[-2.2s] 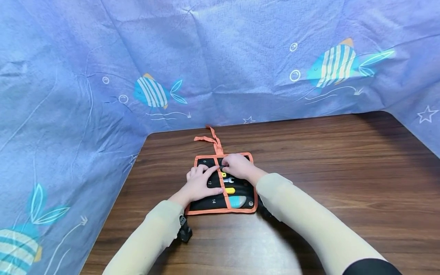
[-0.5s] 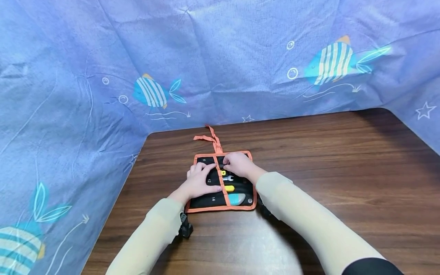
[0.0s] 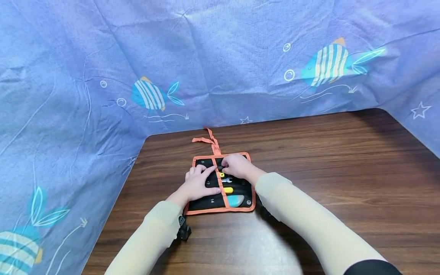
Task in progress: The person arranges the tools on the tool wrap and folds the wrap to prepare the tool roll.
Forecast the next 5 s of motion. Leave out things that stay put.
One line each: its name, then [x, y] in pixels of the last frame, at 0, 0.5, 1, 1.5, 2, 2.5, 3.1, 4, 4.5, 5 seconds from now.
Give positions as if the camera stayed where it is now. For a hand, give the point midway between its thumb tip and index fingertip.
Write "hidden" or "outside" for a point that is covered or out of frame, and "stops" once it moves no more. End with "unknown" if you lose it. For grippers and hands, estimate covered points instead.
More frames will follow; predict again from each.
black tool wrap with orange trim: [220, 183] [220, 183] [220, 183] [220, 183] [220, 183] [220, 183] [221, 185] [221, 178] stops
left hand: [219, 178] [219, 178] [217, 180] [213, 187] [209, 199] [213, 208] [214, 210] [211, 196] [212, 188] [211, 187]
right hand: [222, 170] [228, 171] [236, 177] [241, 183] [243, 191] [240, 198] [236, 204] [233, 197] [228, 199] [229, 195]

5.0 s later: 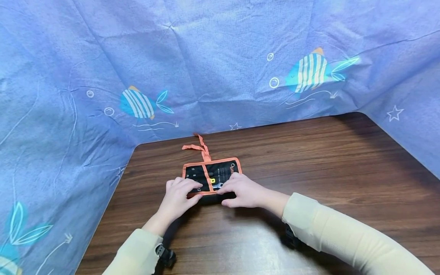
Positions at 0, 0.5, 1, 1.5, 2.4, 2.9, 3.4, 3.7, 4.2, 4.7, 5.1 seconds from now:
right hand: [219, 200] [221, 195] [222, 193] [222, 192] [223, 192] [222, 192] [222, 189] [223, 187] [223, 187] [222, 192] [222, 192]

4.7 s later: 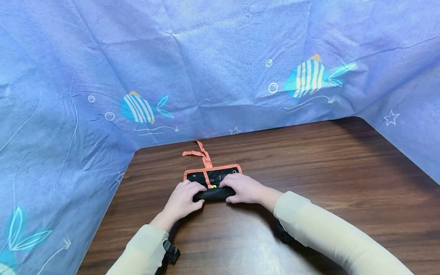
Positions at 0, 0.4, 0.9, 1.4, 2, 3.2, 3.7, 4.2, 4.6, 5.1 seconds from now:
left hand: [205, 197] [205, 198] [206, 198] [206, 195] [206, 191] [206, 187] [204, 185] stops
right hand: [222, 196] [222, 196] [222, 194] [222, 190] [221, 190] [221, 185] [221, 183] [221, 182] stops

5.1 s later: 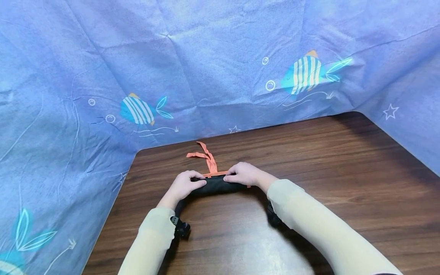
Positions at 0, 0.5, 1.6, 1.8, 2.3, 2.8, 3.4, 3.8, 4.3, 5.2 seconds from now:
left hand: [205, 182] [205, 181] [204, 182] [203, 183] [201, 182] [196, 183] [194, 181] [194, 182] [194, 179] [194, 175]
right hand: [224, 180] [220, 180] [222, 180] [224, 180] [233, 177] [236, 174] [239, 171] [239, 171] [238, 169] [235, 172]

